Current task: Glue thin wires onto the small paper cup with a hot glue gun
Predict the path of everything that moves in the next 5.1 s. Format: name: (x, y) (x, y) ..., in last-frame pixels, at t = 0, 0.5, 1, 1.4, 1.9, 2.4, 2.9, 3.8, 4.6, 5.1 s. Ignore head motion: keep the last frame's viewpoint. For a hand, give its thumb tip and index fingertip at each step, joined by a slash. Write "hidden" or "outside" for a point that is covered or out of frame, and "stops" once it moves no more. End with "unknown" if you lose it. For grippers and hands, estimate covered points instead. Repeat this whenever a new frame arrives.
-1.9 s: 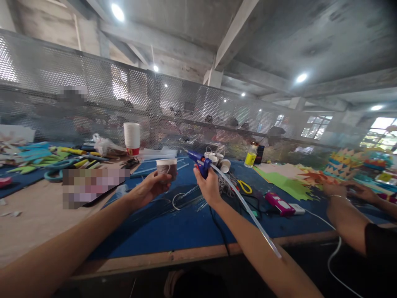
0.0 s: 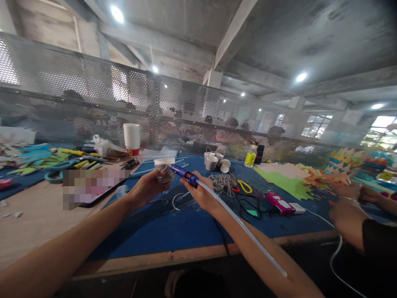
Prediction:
blue hot glue gun: (187, 175) (187, 175) (187, 175) (187, 175) (187, 174) (188, 175) (188, 174) (189, 174) (190, 173) (195, 168)
right hand: (183, 180)/(188, 180) (183, 180)/(188, 181) (183, 180)/(189, 181) (183, 180)/(189, 181) (183, 179)/(190, 180) (184, 180)/(190, 181) (184, 179)/(191, 180) (185, 179)/(191, 180) (186, 178)/(192, 180) (189, 172)/(192, 173)

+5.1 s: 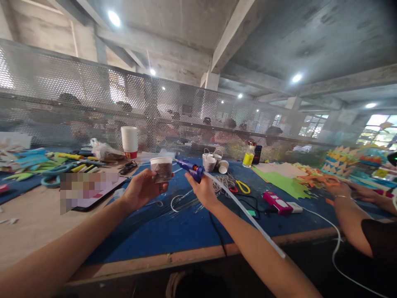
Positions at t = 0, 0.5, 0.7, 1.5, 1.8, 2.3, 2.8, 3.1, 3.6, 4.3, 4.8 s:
small paper cup with wire: (161, 170) (166, 173) (167, 174) (164, 173) (167, 174) (170, 177) stops
blue hot glue gun: (193, 170) (189, 179) (188, 184) (186, 189) stops
left hand: (158, 175)/(168, 166) (167, 178)/(173, 172) (169, 180)/(175, 174) (170, 177)/(178, 172) (169, 177)/(178, 172) (169, 178)/(179, 174) (174, 180)/(181, 176) stops
right hand: (187, 174)/(190, 175) (185, 182)/(191, 191) (183, 187)/(192, 193) (175, 177)/(177, 179) (181, 175)/(182, 174) (183, 170)/(184, 173) (182, 172)/(184, 174) stops

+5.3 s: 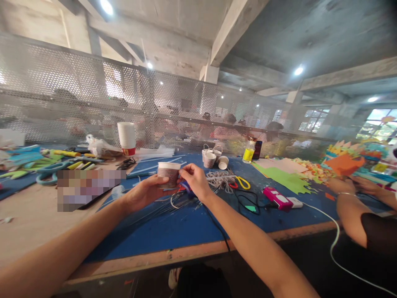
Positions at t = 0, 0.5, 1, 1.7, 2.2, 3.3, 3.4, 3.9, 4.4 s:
blue hot glue gun: (187, 187) (187, 187) (187, 187) (187, 187) (187, 187) (195, 152) (201, 152) (192, 165) (185, 173)
left hand: (168, 179)/(178, 173) (167, 179)/(177, 175) (167, 174)/(177, 172) (170, 175)/(177, 169) (165, 171)/(174, 168) (165, 175)/(171, 168) (167, 176)/(170, 168) stops
right hand: (179, 171)/(182, 172) (178, 171)/(182, 172) (179, 168)/(181, 172) (174, 174)/(177, 176) (185, 173)/(186, 174) (196, 161)/(199, 161) (200, 160)/(202, 159) (190, 172)/(191, 168) (185, 178)/(187, 178)

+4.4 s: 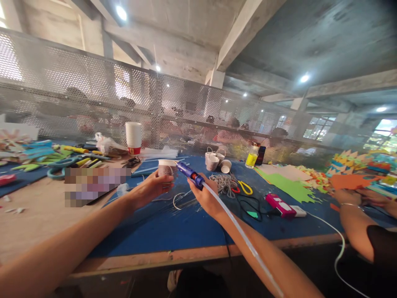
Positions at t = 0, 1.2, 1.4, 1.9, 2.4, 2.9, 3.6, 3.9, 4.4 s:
blue hot glue gun: (192, 175) (190, 177) (191, 177) (191, 177) (192, 177) (193, 176) (194, 176) (195, 176) (200, 172)

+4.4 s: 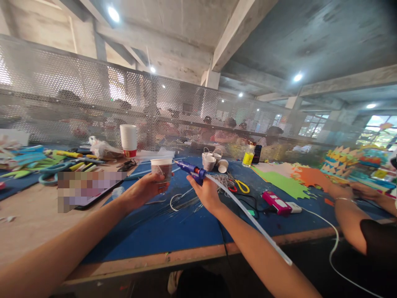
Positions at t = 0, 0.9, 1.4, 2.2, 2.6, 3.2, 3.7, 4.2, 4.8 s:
small paper cup with wire: (161, 171) (168, 173) (165, 173) (170, 176) stops
blue hot glue gun: (194, 172) (188, 184) stops
left hand: (165, 178)/(170, 171) (168, 178)/(175, 174) (171, 178)/(178, 171) (173, 179)/(178, 173) stops
right hand: (189, 177)/(192, 178) (188, 187)/(194, 188) (171, 181)/(177, 180) (183, 174)/(183, 176) (185, 172)/(186, 174) stops

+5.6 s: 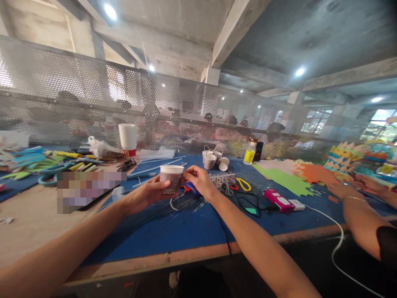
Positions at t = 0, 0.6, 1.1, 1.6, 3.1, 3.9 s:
left hand: (171, 181)/(180, 172) (171, 181)/(180, 174) (168, 177)/(179, 175) (172, 176)/(180, 174) (175, 183)/(180, 178) (169, 178)/(173, 175)
right hand: (182, 172)/(185, 175) (182, 173)/(184, 175) (181, 173)/(183, 173) (181, 174)/(185, 172) (176, 186)/(170, 185) (187, 188)/(197, 194)

